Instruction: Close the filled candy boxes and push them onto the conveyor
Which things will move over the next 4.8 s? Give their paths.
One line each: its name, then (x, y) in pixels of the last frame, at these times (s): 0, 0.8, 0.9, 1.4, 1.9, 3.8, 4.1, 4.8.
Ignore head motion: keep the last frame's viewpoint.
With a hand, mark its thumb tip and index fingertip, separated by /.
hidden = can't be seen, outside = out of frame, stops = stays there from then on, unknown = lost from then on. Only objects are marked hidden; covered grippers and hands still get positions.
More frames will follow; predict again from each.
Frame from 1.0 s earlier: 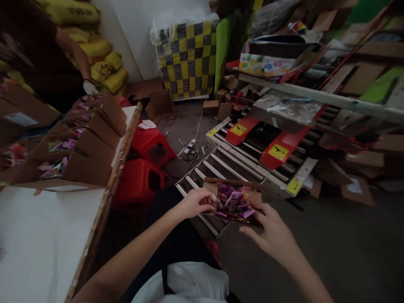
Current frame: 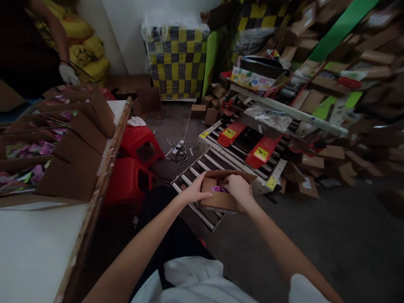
cardboard candy box: (38, 179) (38, 179) (38, 179) (38, 179) (38, 179) outside (80, 261) (222, 193)
left hand: (212, 196)/(209, 172) (212, 195)/(208, 173) (212, 197)/(207, 174) (211, 199)/(205, 178) (215, 200)/(213, 192) unknown
right hand: (222, 184)/(223, 185) (222, 185)/(222, 186) (221, 186)/(221, 187) (230, 187)/(243, 172) (236, 182)/(235, 183) (58, 263)/(70, 224) unknown

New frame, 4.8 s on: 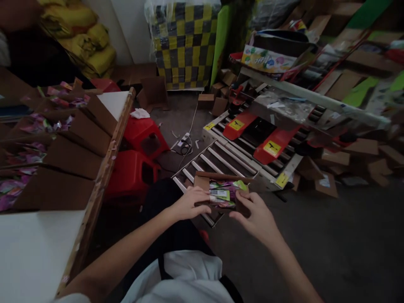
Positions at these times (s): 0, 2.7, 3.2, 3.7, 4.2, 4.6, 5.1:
cardboard candy box: (35, 187) hidden (38, 243) (225, 187) (218, 188) stops
right hand: (230, 212)/(234, 196) (69, 234)/(76, 203) (57, 249)/(86, 194) (245, 204)/(251, 185) (230, 197)/(232, 193) (226, 191)/(221, 178) (219, 197)/(232, 182)

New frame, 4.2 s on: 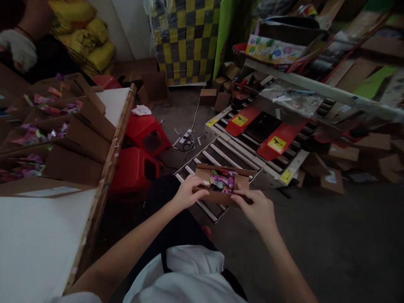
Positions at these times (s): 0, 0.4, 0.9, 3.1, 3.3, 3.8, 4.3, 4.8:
cardboard candy box: (41, 173) (41, 173) (41, 173) (197, 178) (225, 189) (224, 190) (223, 187) (219, 195)
left hand: (210, 193)/(210, 186) (210, 187)/(201, 161) (206, 185)/(200, 179) (167, 187)/(166, 175) (192, 185)/(191, 178) (206, 192)/(206, 191) (207, 190)/(202, 165) (202, 197)/(199, 196)
right hand: (233, 194)/(235, 190) (229, 188)/(223, 175) (221, 193)/(235, 179) (222, 193)/(230, 171) (246, 206)/(257, 187) (234, 197)/(237, 197) (221, 193)/(217, 189) (210, 205)/(218, 185)

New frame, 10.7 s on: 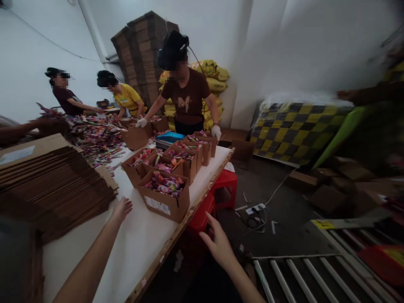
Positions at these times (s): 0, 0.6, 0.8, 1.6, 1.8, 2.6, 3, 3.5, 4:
cardboard candy box: (164, 193) (207, 223) (297, 292) outside outside outside outside outside outside
right hand: (202, 230)/(205, 212) (232, 243)/(233, 215) unknown

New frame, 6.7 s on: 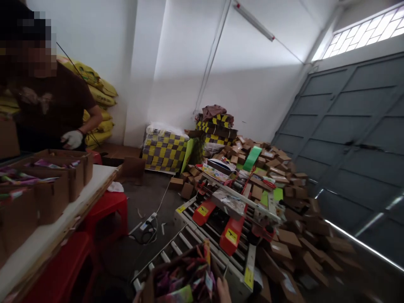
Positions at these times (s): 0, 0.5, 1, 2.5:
cardboard candy box: hidden hidden (193, 282) (202, 260)

